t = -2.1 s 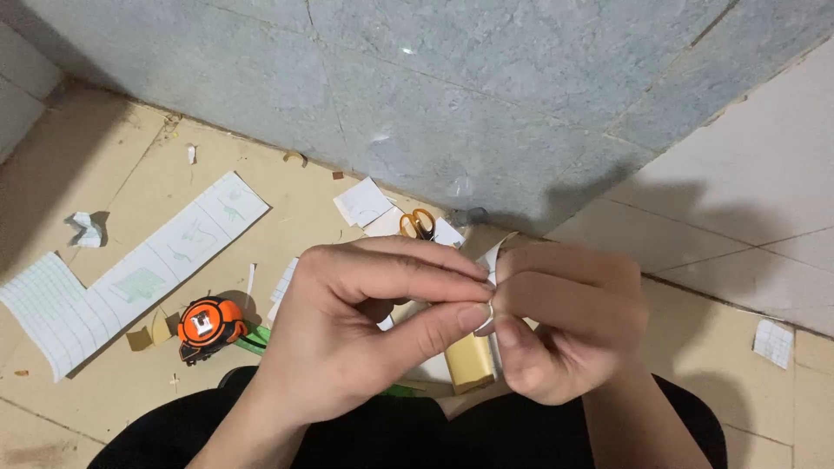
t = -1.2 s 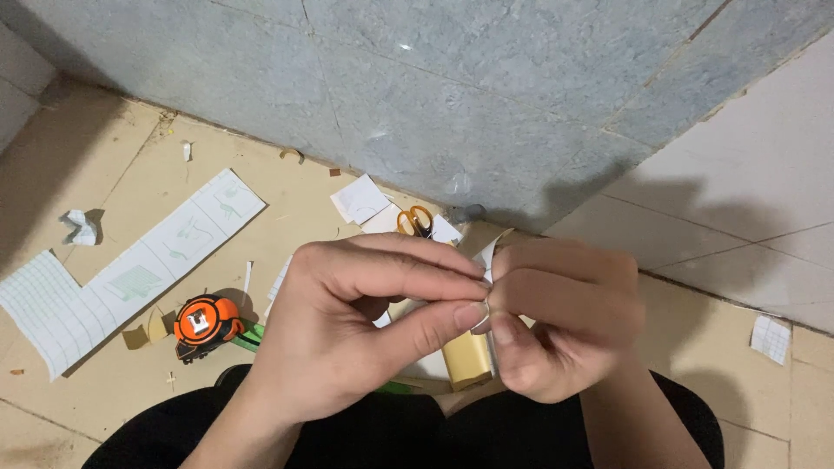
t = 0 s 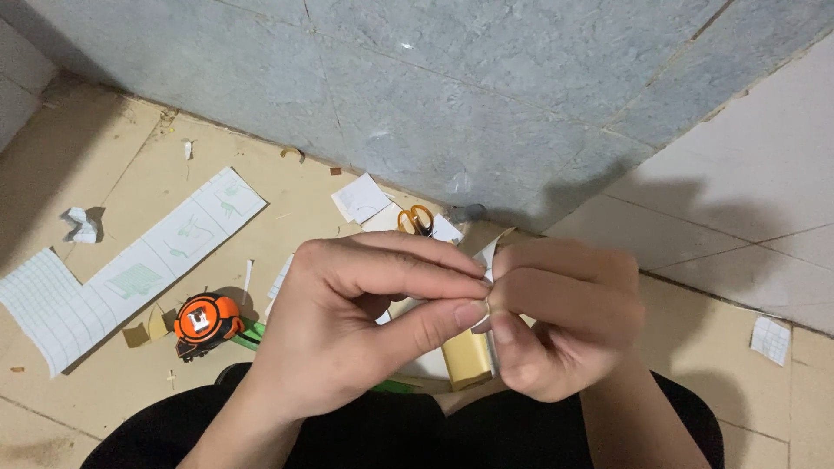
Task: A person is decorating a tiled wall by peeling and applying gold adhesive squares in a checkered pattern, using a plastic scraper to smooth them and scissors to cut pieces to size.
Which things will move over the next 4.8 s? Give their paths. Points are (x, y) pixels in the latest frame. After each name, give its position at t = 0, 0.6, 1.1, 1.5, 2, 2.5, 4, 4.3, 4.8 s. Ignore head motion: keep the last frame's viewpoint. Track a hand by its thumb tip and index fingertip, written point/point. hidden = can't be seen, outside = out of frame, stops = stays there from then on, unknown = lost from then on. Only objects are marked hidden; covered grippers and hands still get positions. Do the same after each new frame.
gold adhesive square with white backing: (490, 283) (489, 281) (489, 281) (489, 282) (489, 284) (481, 283) (492, 320) stops
left hand: (467, 325)/(480, 297) (468, 322)/(479, 296) (468, 322)/(479, 296) (471, 322)/(479, 293) (468, 326)/(480, 295) (464, 326)/(475, 296) (479, 341)/(482, 311) stops
right hand: (486, 313)/(495, 324) (489, 312)/(491, 315) (488, 314)/(496, 321) (486, 312)/(493, 316) (485, 311)/(502, 332) (489, 321)/(492, 322) (502, 337)/(505, 344) (504, 335)/(505, 333) (505, 337)/(502, 339)

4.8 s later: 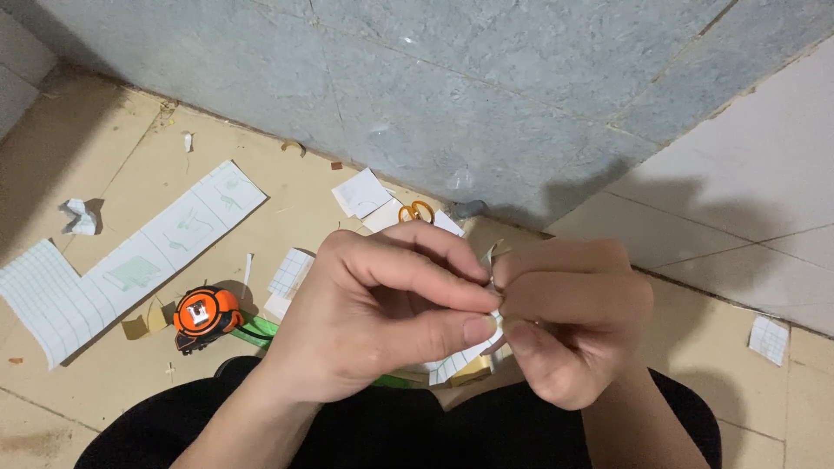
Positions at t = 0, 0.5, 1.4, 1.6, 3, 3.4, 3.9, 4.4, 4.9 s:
gold adhesive square with white backing: (495, 318) (494, 317) (470, 270) (461, 248) (440, 230) (440, 225) (446, 215) stops
left hand: (479, 335)/(483, 306) (476, 337)/(478, 304) (456, 303)/(465, 277) (447, 284)/(455, 261) (425, 234)/(443, 228) (422, 234)/(426, 202) (432, 234)/(429, 216) (425, 223)/(422, 217) (410, 221)/(440, 218)
right hand: (506, 334)/(503, 336) (499, 326)/(504, 338) (480, 300)/(477, 305) (472, 285)/(471, 293) (445, 238)/(460, 262) (447, 226)/(449, 256) (448, 231)/(458, 257) (451, 228)/(460, 256) (453, 225)/(454, 251)

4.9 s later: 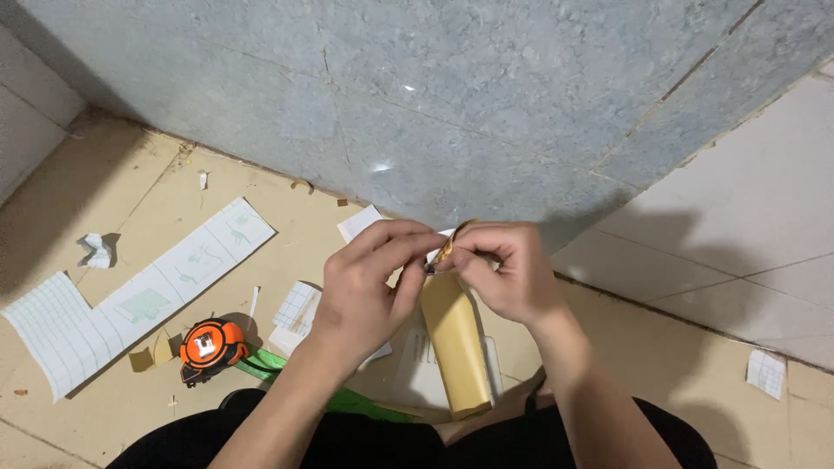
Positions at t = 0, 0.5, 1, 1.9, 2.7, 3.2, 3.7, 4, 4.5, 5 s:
gold adhesive square with white backing: (444, 248) (446, 249) (409, 269) (425, 256) (442, 256) (446, 256) (459, 244) (486, 231) (794, 19) outside
left hand: (413, 251)/(441, 250) (434, 275)/(448, 245) (423, 256)/(431, 237) (421, 258)/(424, 248) (412, 257)/(427, 242) (422, 273)/(422, 224) (432, 277)/(446, 268) (463, 236)/(465, 240) outside/(720, 43) outside
right hand: (453, 255)/(454, 279) (467, 229)/(456, 255) (441, 250)/(437, 231) (435, 251)/(460, 239) (443, 240)/(469, 234) (447, 251)/(481, 226) (453, 234)/(499, 217) (491, 231)/(525, 211) (833, 65)/outside outside

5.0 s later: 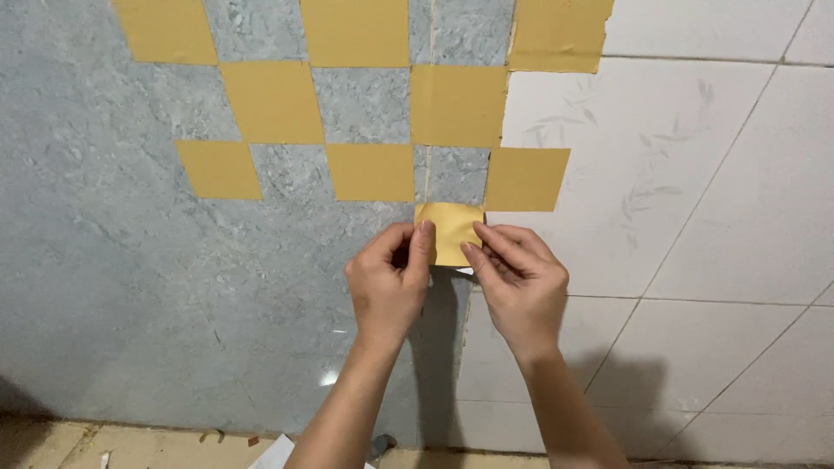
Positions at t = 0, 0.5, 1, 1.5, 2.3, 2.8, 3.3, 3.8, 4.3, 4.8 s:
left hand: (427, 223)/(433, 246) (429, 224)/(431, 250) (429, 223)/(434, 248) (426, 221)/(427, 239) (431, 232)/(433, 246) (427, 226)/(433, 249) (427, 224)/(433, 245) (428, 224)/(431, 248) (442, 227)/(421, 278) (433, 206)/(392, 244)
right hand: (468, 248)/(481, 223) (470, 244)/(479, 219) (473, 240)/(479, 212) (474, 242)/(475, 218) (475, 241)/(477, 222) (478, 234)/(480, 215) (476, 234)/(482, 212) (476, 234)/(481, 210) (465, 226)/(497, 235) (484, 215)/(512, 241)

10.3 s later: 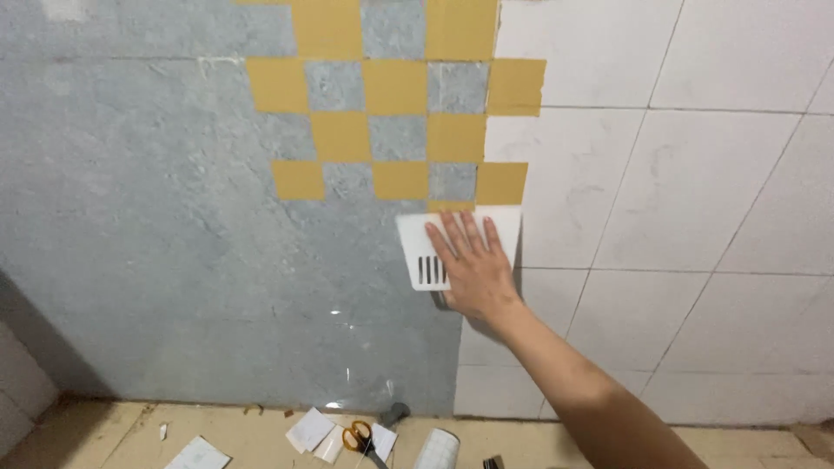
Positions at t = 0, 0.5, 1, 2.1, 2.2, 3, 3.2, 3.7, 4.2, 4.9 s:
white slotted plastic scraper: (457, 249) (455, 244) (452, 248) (449, 244) (450, 245) (445, 252) (442, 250) (446, 246) (446, 251) (440, 243)
right hand: (451, 286)/(432, 225) (449, 289)/(427, 226) (442, 288)/(425, 225) (463, 278)/(426, 227) (463, 276)/(429, 227) (459, 284)/(434, 227) (459, 283)/(435, 225) (461, 283)/(442, 223) (460, 274)/(441, 227) (463, 274)/(436, 224)

